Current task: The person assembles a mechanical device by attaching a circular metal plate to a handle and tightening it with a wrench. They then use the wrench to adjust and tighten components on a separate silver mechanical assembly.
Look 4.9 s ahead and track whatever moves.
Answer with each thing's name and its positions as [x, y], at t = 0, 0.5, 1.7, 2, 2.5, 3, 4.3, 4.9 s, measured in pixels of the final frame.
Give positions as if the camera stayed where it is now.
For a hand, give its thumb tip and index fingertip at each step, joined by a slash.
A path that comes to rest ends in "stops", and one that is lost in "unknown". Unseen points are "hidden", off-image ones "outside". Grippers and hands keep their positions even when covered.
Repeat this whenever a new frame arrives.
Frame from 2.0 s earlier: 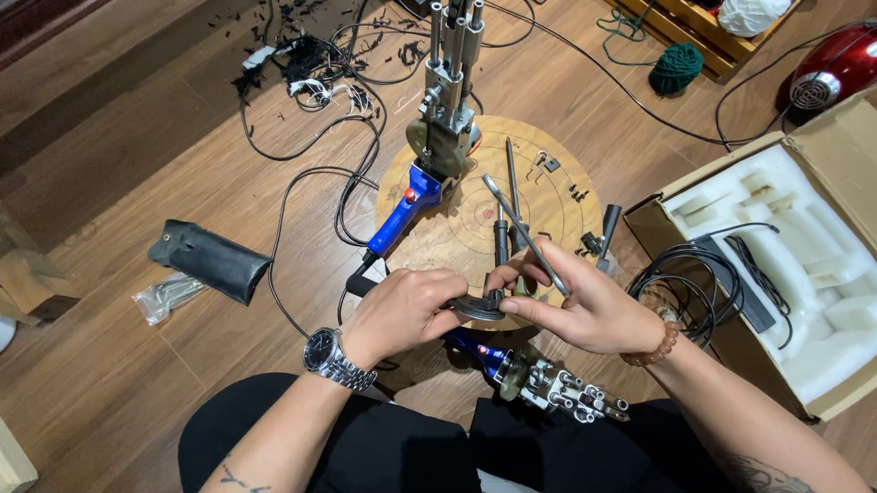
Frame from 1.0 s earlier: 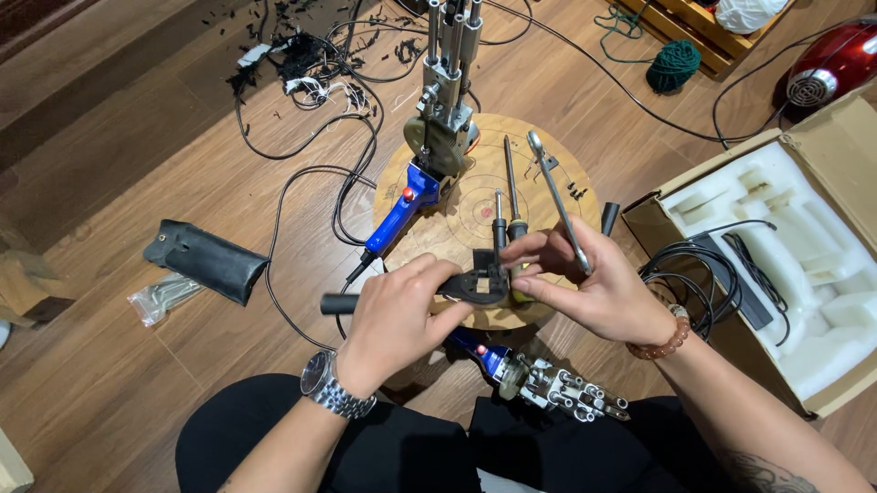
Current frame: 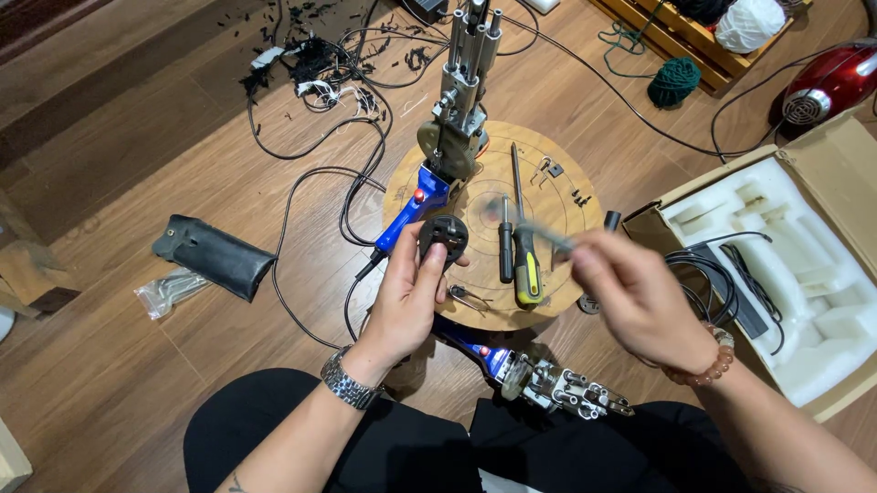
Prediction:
black handle with circular metal plate: [434, 268] [437, 266] [456, 270] [458, 274] [443, 276] [444, 274] [389, 317] [397, 333]
silver open-end wrench: [543, 234] [545, 234] [523, 234] [529, 255] [526, 227] [525, 257] [630, 385] [438, 361]
small black metal bracket: [445, 233] [449, 232] [478, 249] [482, 253] [460, 240] [460, 240] [444, 365] [444, 365]
left hand: [435, 249]/[448, 229] [437, 250]/[450, 228] [471, 269]/[471, 254] [474, 270]/[476, 256] [458, 254]/[461, 239] [459, 251]/[463, 235] [386, 269]/[392, 262] [391, 294]/[400, 278]
right hand: [580, 259]/[554, 260] [576, 260]/[557, 262] [491, 261]/[493, 238] [495, 268]/[493, 243] [537, 248]/[517, 252] [548, 272]/[521, 269] [625, 436]/[614, 436] [447, 379]/[440, 347]

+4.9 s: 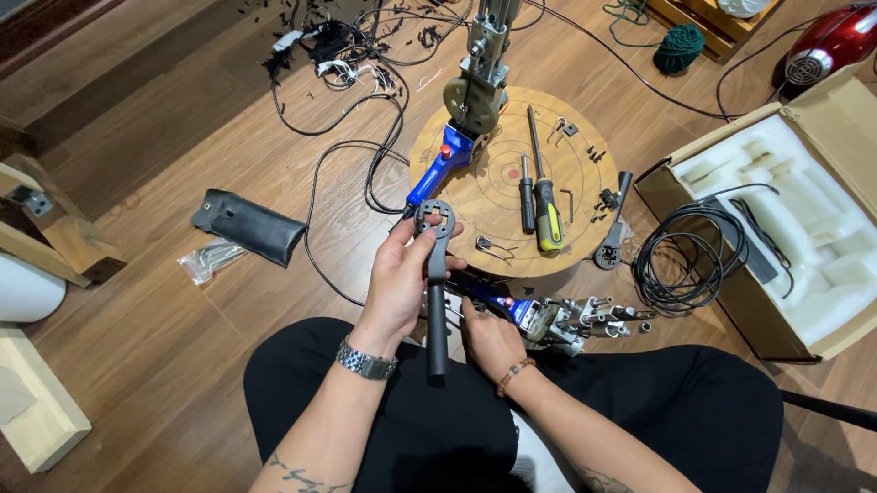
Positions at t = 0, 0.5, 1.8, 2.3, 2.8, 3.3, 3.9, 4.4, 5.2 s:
black handle with circular metal plate: [437, 268] [434, 269] [430, 276] [428, 280] [425, 281] [425, 279] [432, 290] [444, 297] [446, 301]
silver open-end wrench: [466, 314] [466, 318] [536, 266] [535, 267] [546, 275] [536, 271] [557, 254] [694, 182] [656, 186]
small black metal bracket: [478, 305] hidden [482, 267] [480, 272] [479, 266] [476, 262] [473, 261] [478, 257] [468, 248]
left hand: [431, 233]/[438, 219] [434, 235]/[444, 219] [463, 262]/[448, 232] [468, 267]/[480, 249] [471, 265]/[465, 265] [468, 266]/[454, 242] [465, 264]/[449, 247] [471, 258]/[452, 249] [459, 251]/[454, 251]
right hand: [475, 329]/[467, 302] [481, 322]/[477, 310] [509, 269]/[492, 268] [499, 273]/[485, 265] [489, 279]/[492, 263] [487, 273]/[492, 263] [523, 253]/[502, 249] [641, 193]/[651, 182] [621, 189]/[632, 181]

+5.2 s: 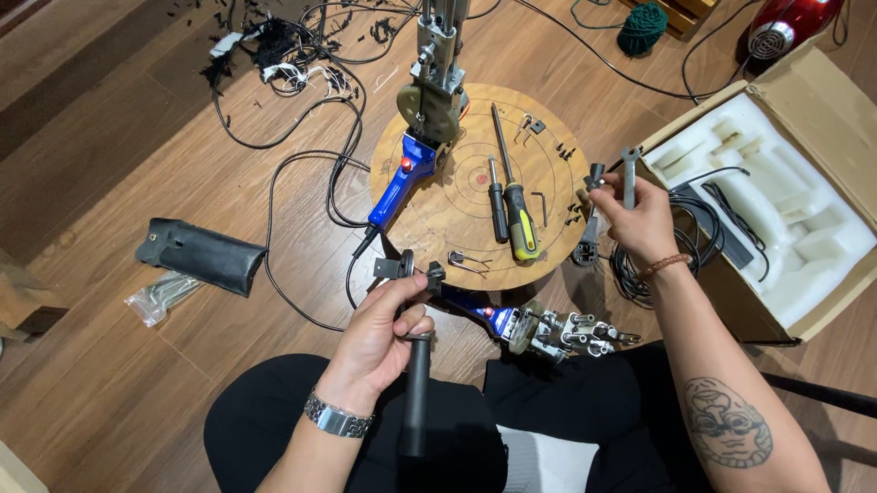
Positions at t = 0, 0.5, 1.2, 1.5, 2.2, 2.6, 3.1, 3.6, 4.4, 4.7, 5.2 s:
black handle with circular metal plate: [417, 336] [419, 337] [418, 333] [417, 337] [420, 333] [419, 333] [419, 334] [417, 330] [396, 324] [386, 325] [402, 343]
silver open-end wrench: [629, 185] [611, 194] [602, 197] [582, 203] [621, 204] [643, 180] [602, 173] [605, 175] [471, 268] [492, 260] [496, 271]
small black metal bracket: [584, 196] [547, 215] [545, 221] [524, 223] [574, 208] [599, 177] [569, 181] [571, 181] [554, 187] stops
left hand: [426, 280]/[421, 279] [429, 281]/[419, 282] [425, 276]/[412, 277] [425, 276]/[409, 283] [432, 277]/[411, 276] [434, 277]/[410, 279] [433, 277]/[412, 277] [436, 277]/[413, 274] [437, 286]/[415, 271] [424, 293]/[407, 274] [434, 326]/[446, 293]
right hand: [593, 190]/[605, 180] [546, 231]/[554, 176] [542, 242]/[545, 209] [532, 245]/[530, 211] [581, 222]/[574, 196] [607, 191]/[600, 177] [570, 188]/[578, 178] [574, 186]/[584, 184] [446, 288]/[448, 300] [459, 282]/[447, 260] [458, 293]/[449, 272]

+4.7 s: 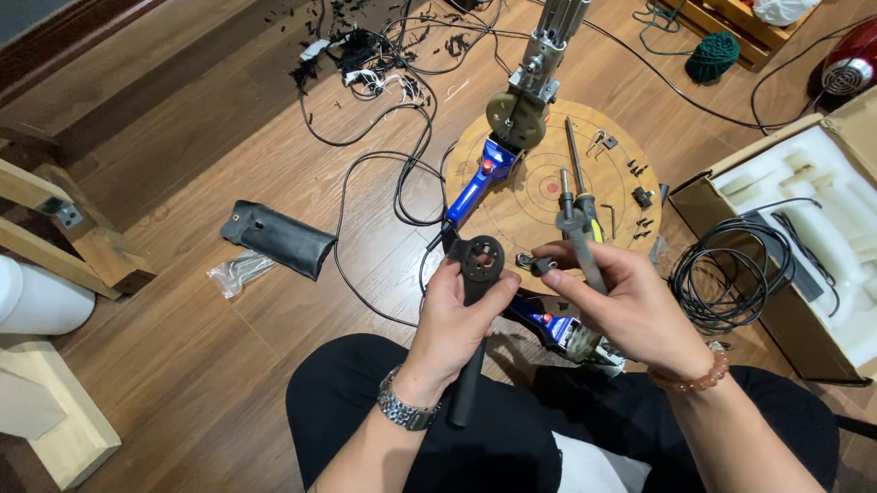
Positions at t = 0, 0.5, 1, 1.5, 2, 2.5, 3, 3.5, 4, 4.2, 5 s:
black handle with circular metal plate: [474, 307] [494, 323] [494, 325] [498, 323] [511, 304] [511, 302] [505, 303] [511, 305] [517, 311] [522, 313] [528, 311]
silver open-end wrench: [584, 255] [590, 264] [577, 273] [581, 265] [616, 287] [615, 314] [636, 360] [626, 372] [631, 375] [655, 377] [640, 342]
small black metal bracket: [536, 264] [537, 276] [531, 281] [532, 280] [547, 281] [549, 281] [554, 299] [553, 304] [558, 307] [562, 311] [569, 299]
left hand: [515, 280]/[496, 262] [529, 308]/[537, 281] [528, 313]/[524, 272] [524, 314]/[526, 276] [523, 303]/[537, 258] [529, 305]/[534, 269] [524, 305]/[524, 271] [525, 311]/[533, 280] [527, 310]/[545, 275] [529, 313]/[550, 279] [544, 317]/[555, 263]
right hand: [550, 272]/[538, 251] [550, 282]/[541, 262] [534, 295]/[537, 278] [543, 296]/[545, 275] [555, 297]/[567, 269] [556, 297]/[561, 280] [558, 316]/[576, 304] [557, 324]/[572, 311] [562, 327]/[577, 314] [566, 330]/[583, 319] [568, 316]/[588, 308]

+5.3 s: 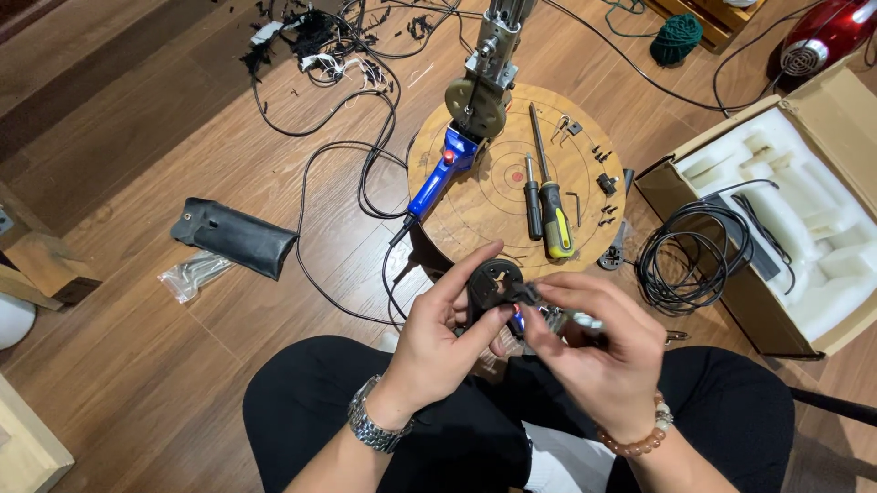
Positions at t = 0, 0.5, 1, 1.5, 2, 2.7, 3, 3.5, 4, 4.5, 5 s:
black handle with circular metal plate: [481, 304] [481, 309] [482, 314] [486, 312] [478, 310] [483, 316] [482, 340] [479, 342] [477, 343] stops
silver open-end wrench: [585, 326] [567, 351] [582, 377] [569, 349] [597, 332] [587, 329] [580, 299] [573, 299] [563, 291] [561, 285] [557, 280]
small black metal bracket: [521, 293] [513, 298] [518, 304] [518, 296] [504, 293] [510, 286] [505, 276] [502, 276] [498, 273] stops
left hand: [510, 313]/[502, 245] [508, 316]/[511, 257] [501, 322]/[518, 268] [510, 319]/[518, 267] [490, 302]/[503, 268] [500, 303]/[512, 259] [497, 298]/[506, 254] [496, 298]/[501, 257] [493, 294]/[496, 256] [497, 295]/[490, 262] [496, 292]/[490, 264]
right hand: [524, 313]/[541, 295] [517, 318]/[529, 305] [524, 324]/[535, 309] [523, 314]/[540, 304] [514, 319]/[532, 300] [514, 308]/[531, 292] [519, 298]/[529, 279] [520, 293]/[523, 279] [512, 291]/[514, 271] [508, 288]/[509, 268] [506, 288]/[507, 269]

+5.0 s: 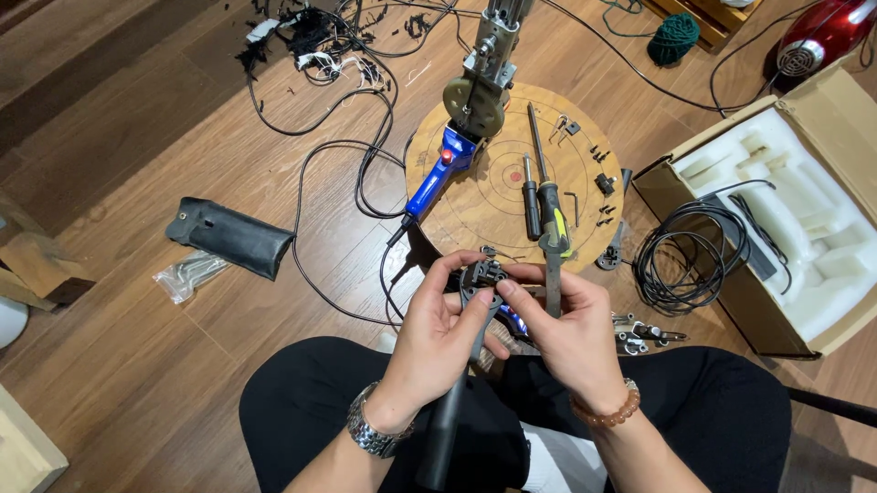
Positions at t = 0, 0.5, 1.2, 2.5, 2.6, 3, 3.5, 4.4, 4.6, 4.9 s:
black handle with circular metal plate: [469, 345] [465, 347] [465, 344] [470, 332] [470, 333] [480, 329] [532, 256] [580, 148] [576, 142] [566, 137]
silver open-end wrench: [554, 279] [544, 277] [544, 282] [582, 282] [615, 271] [761, 215] [752, 165] [662, 92] [678, 81] [638, 106]
small black metal bracket: [489, 273] [485, 273] [492, 280] [499, 282] [500, 288] [504, 292] [557, 226] [626, 106] [640, 94] [605, 128]
left hand: [492, 292]/[486, 263] [477, 301]/[477, 261] [480, 311]/[485, 266] [491, 313]/[494, 271] [499, 308]/[496, 276] [502, 301]/[499, 304] [557, 232]/[547, 236] [629, 132]/[622, 118] [614, 125]/[604, 112] [603, 101]/[591, 95]
right hand: [502, 287]/[503, 268] [499, 285]/[505, 272] [495, 287]/[504, 276] [531, 308]/[541, 271] [555, 298]/[560, 271] [703, 226]/[702, 219] [711, 168]/[691, 183] [629, 113]/[631, 96] [637, 102]/[638, 83] [604, 130]/[608, 120]

